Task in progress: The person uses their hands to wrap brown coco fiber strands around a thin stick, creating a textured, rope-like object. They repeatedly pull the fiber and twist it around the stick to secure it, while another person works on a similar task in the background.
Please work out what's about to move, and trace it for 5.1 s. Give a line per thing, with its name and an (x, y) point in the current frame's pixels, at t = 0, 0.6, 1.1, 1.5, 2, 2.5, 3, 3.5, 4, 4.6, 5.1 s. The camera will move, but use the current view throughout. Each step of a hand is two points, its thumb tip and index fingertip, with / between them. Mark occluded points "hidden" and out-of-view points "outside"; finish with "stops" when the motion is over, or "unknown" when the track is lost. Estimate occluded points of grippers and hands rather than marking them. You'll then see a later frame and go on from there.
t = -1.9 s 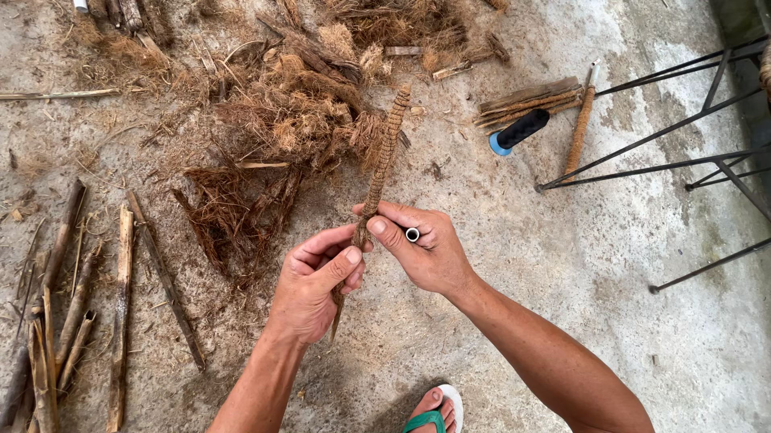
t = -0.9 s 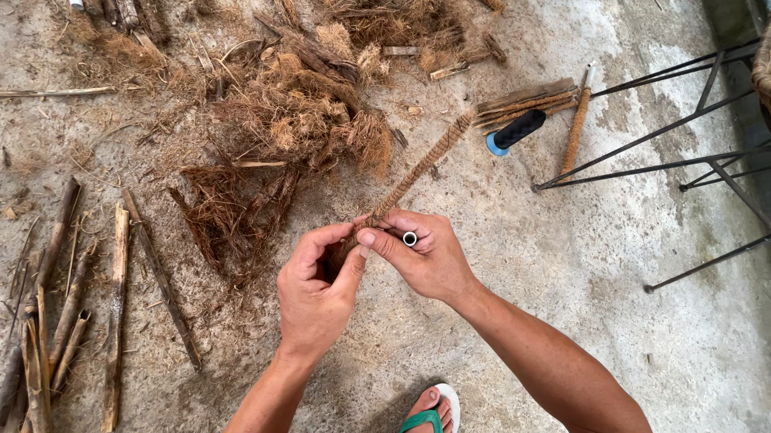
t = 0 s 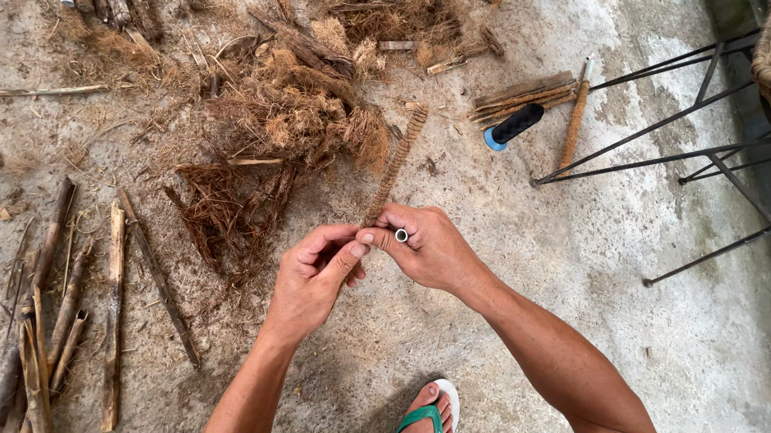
thin stick wrapped in coco fiber: (372, 214) (364, 212) (360, 213) (371, 219) (377, 224) (388, 226) (386, 236) (387, 229) (376, 224) (369, 215) (387, 219)
small tube spool of black thread: (401, 236) (395, 237) (405, 238) (415, 232) (423, 234) (425, 234) (420, 243) (421, 239) (421, 249) (421, 254) (438, 235)
left hand: (358, 248)/(363, 235) (354, 244)/(356, 218) (341, 246)/(343, 236) (349, 249)/(355, 238) (357, 252)/(362, 244) (363, 252)/(372, 246) (363, 255)/(379, 262) (386, 277)/(367, 252) (366, 257)/(363, 253) (355, 244)/(352, 242) (350, 241)/(360, 241)
right hand: (361, 239)/(379, 237) (357, 239)/(365, 239) (367, 242)/(359, 236) (373, 244)/(376, 247) (374, 248)/(385, 250) (384, 248)/(379, 240) (385, 261)/(375, 251) (382, 254)/(375, 246) (384, 248)/(376, 215) (371, 241)/(376, 218) (386, 232)/(384, 231)

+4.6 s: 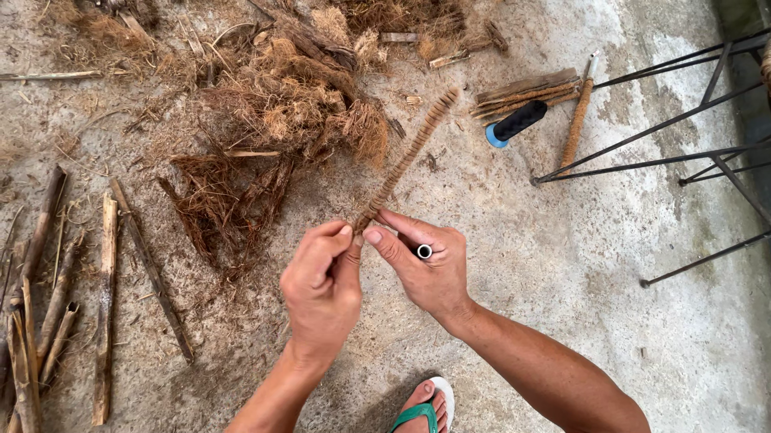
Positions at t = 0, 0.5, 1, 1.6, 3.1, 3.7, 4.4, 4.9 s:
thin stick wrapped in coco fiber: (372, 210) (391, 216) (381, 234) (379, 235) (375, 219) (379, 214) (376, 213) (372, 211)
small tube spool of black thread: (424, 251) (442, 233) (434, 243) (430, 254) (426, 240) stops
left hand: (357, 240)/(355, 238) (353, 237)/(363, 237) (361, 249)/(372, 249) (367, 261)/(380, 276) (363, 267)/(375, 240) (359, 254)/(362, 249) (362, 249)/(365, 243) (360, 248)/(359, 239)
right hand: (374, 236)/(379, 214) (390, 228)/(388, 227) (385, 246)/(390, 256) (383, 256)/(377, 256) (381, 235)/(374, 225) (381, 232)/(374, 220) (378, 236)/(370, 227) (376, 234)/(370, 221)

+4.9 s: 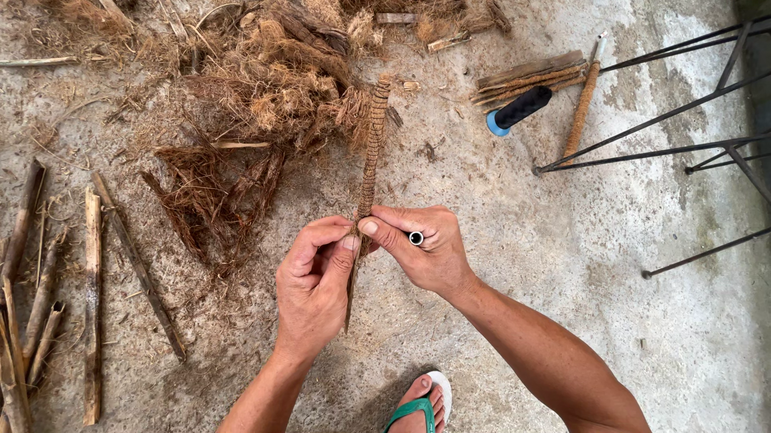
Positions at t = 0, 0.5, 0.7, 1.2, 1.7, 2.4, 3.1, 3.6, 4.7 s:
thin stick wrapped in coco fiber: (365, 206) (362, 209) (363, 212) (363, 216) (368, 220) (383, 226) (375, 218) (357, 223) (377, 295)
small tube spool of black thread: (416, 238) (414, 241) (416, 245) (415, 249) (417, 248) (423, 252) (413, 257) (405, 256) (398, 272)
left hand: (352, 243)/(352, 234) (333, 245)/(354, 240) (336, 244)/(352, 236) (354, 249)/(356, 237) (364, 255)/(372, 264) (370, 269)/(371, 261) (368, 255)/(359, 252) (354, 245)/(350, 231) (359, 306)/(357, 307)
right hand: (369, 229)/(363, 215) (369, 233)/(361, 225) (368, 237)/(359, 230) (368, 242)/(361, 241) (376, 240)/(367, 235) (374, 256)/(377, 256) (374, 243)/(366, 227) (372, 246)/(383, 234) (383, 289)/(409, 274)

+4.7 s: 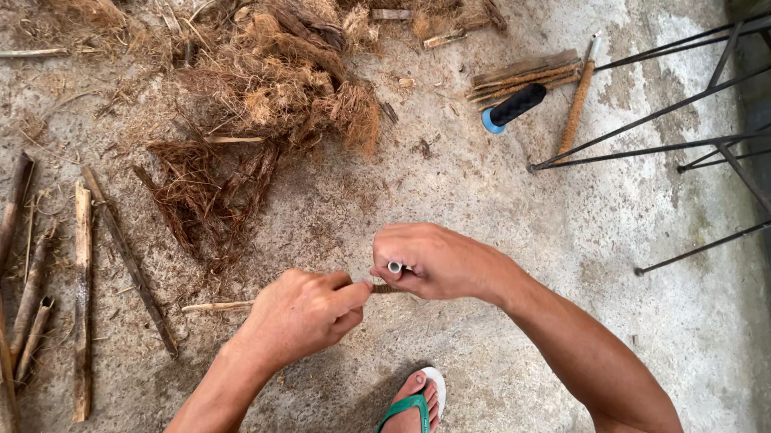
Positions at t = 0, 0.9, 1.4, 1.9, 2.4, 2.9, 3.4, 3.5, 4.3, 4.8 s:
thin stick wrapped in coco fiber: (373, 290) (339, 233) (371, 294) (363, 249) (341, 240) (376, 306) (354, 247) (348, 243) (369, 278) (385, 305)
small tube spool of black thread: (395, 267) (398, 287) (400, 298) (410, 243) (406, 257) (402, 272) (403, 267) (398, 286) (411, 259) (420, 242)
left hand: (355, 301)/(353, 301) (333, 252)/(333, 255) (358, 300)/(354, 310) (353, 271)/(348, 271) (339, 255)/(337, 264) (360, 312)/(352, 324) (351, 268)/(342, 269) (345, 258)/(339, 257) (367, 288)/(358, 286) (378, 322)/(369, 318)
right hand: (380, 283)/(406, 269) (356, 296)/(372, 295) (378, 290)/(398, 292) (382, 256)/(411, 262) (369, 302)/(377, 299) (385, 294)/(416, 277) (375, 278)/(405, 282) (359, 296)/(396, 299) (382, 293)/(390, 296) (390, 266)/(430, 243)

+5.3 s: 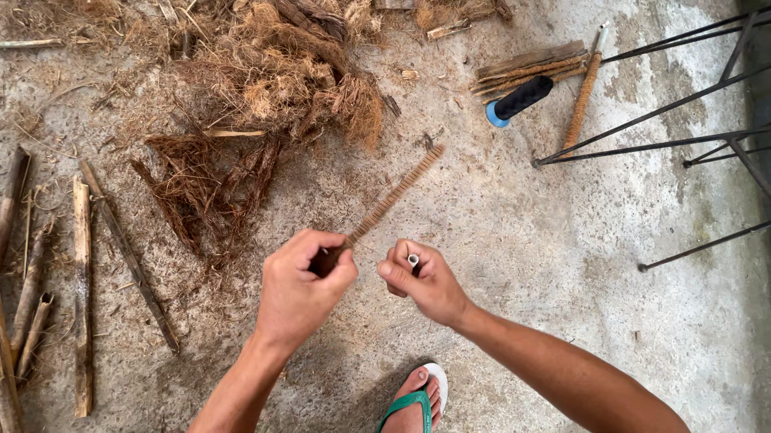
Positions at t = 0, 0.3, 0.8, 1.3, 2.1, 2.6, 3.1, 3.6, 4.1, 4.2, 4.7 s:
thin stick wrapped in coco fiber: (351, 241) (343, 237) (381, 273) (388, 278) (340, 227) (349, 231) (385, 306) (344, 232) (316, 210) (318, 215) (373, 262)
small tube spool of black thread: (413, 260) (398, 307) (412, 278) (434, 240) hidden hidden (410, 283) (407, 252) (409, 268) (410, 271) (412, 291)
left hand: (346, 257)/(345, 249) (343, 250)/(342, 243) (363, 286)/(371, 270) (376, 291)/(383, 274) (338, 241)/(335, 231) (344, 249)/(346, 245) (370, 319)/(372, 319) (340, 249)/(340, 244) (316, 227)/(317, 229) (314, 226)/(316, 226) (359, 272)/(365, 279)
right hand: (383, 267)/(409, 276) (366, 298)/(394, 307) (392, 264)/(403, 272) (404, 261)/(437, 260) (369, 291)/(394, 296) (379, 303)/(393, 302) (391, 295)/(407, 286) (375, 265)/(405, 269) (363, 290)/(396, 302) (363, 297)/(396, 305) (392, 276)/(416, 277)

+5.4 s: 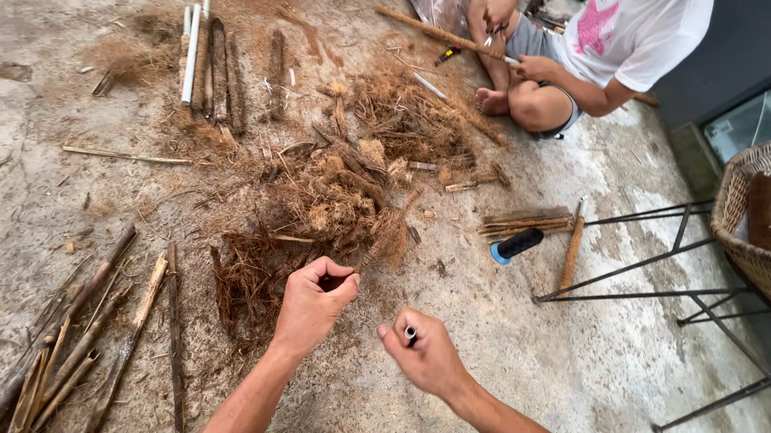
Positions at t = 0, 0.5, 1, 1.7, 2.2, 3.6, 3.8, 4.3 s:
thin stick wrapped in coco fiber: (359, 268) (393, 354) (371, 284) (394, 315) (384, 282) (405, 265) (425, 257) (426, 261)
small tube spool of black thread: (410, 334) (428, 321) (403, 339) (428, 299) (392, 323) (434, 298) (454, 290) (458, 289)
left hand: (355, 281)/(354, 285) (374, 356)/(375, 366) (369, 293)/(367, 293) (380, 329)/(377, 330) (378, 295)/(377, 292) (387, 292)/(384, 280) (349, 268)/(370, 251) (394, 293)/(394, 275)
right hand: (379, 332)/(404, 346) (403, 327)/(436, 325) (372, 336)/(399, 347) (397, 312)/(427, 314) (390, 323)/(401, 322) (399, 286)/(391, 279) (416, 279)/(407, 270) (418, 279)/(410, 271)

